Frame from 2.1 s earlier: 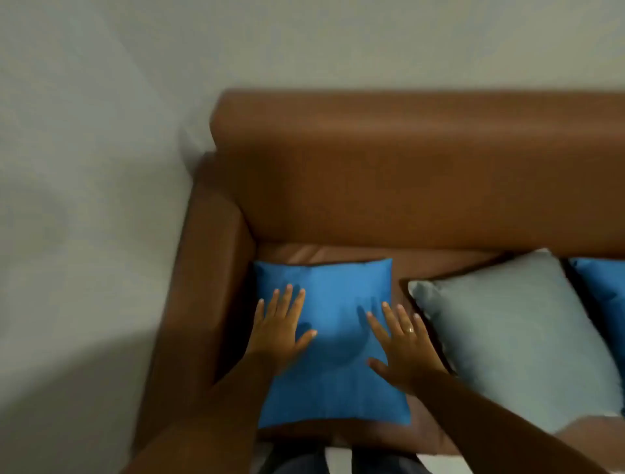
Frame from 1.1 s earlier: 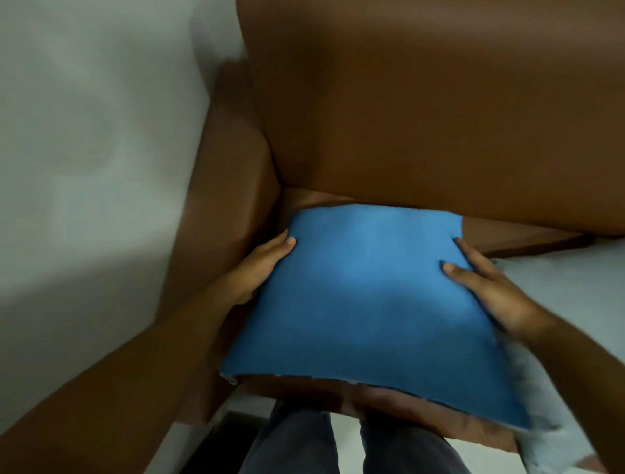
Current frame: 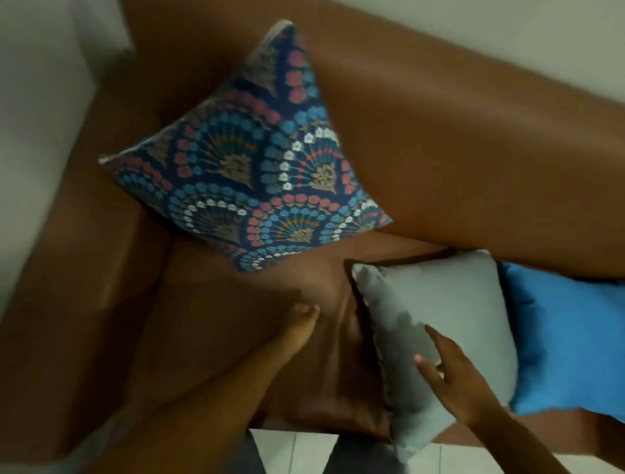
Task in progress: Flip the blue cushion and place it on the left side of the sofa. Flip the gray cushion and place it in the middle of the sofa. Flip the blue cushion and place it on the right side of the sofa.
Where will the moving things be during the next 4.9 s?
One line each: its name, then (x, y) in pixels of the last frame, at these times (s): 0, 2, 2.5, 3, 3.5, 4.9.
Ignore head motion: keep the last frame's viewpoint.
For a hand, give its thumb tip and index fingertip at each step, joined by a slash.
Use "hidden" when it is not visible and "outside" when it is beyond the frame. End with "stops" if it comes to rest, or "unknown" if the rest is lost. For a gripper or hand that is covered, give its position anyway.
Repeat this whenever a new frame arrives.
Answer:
gray cushion with cream floral side: (439, 337) (482, 224) (458, 226) (450, 232) stops
blue cushion with fan-patterned side: (571, 342) (571, 342) (571, 342) (571, 342) (571, 342) outside
left hand: (325, 313)/(320, 318) (396, 249)/(408, 262) (383, 267)/(395, 282) (566, 360)/(542, 331) (583, 354)/(569, 323) (558, 299)/(572, 304)
right hand: (424, 357)/(431, 326) (622, 243)/(611, 205) (550, 271)/(580, 228) outside (614, 357)/(618, 328) outside

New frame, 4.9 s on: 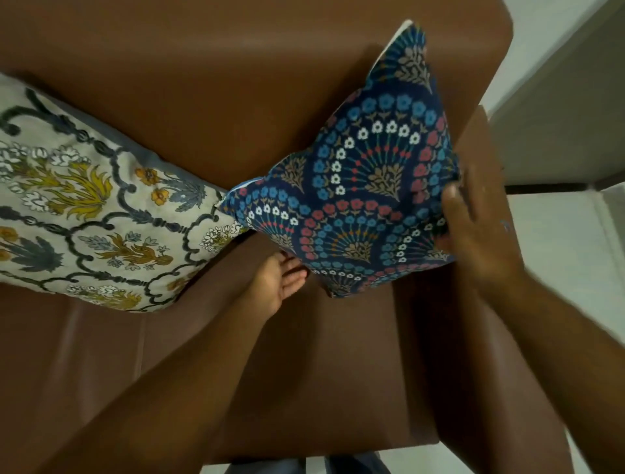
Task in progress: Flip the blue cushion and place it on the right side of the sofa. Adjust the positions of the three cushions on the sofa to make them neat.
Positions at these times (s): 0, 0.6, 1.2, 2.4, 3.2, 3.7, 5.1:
gray cushion with cream floral side: (98, 210) (98, 210) (98, 210) (98, 210) (89, 184) (100, 183) outside
blue cushion with fan-patterned side: (366, 191) (370, 191) (404, 187) (329, 211) (329, 211) (329, 211) hidden
left hand: (285, 255)/(296, 256) (334, 168)/(332, 150) (367, 191)/(325, 141) outside outside outside outside
right hand: (451, 187)/(453, 164) (465, 253)/(400, 240) (478, 287)/(434, 264) (241, 251)/(214, 264) (189, 236)/(161, 230) (181, 252)/(194, 248) outside

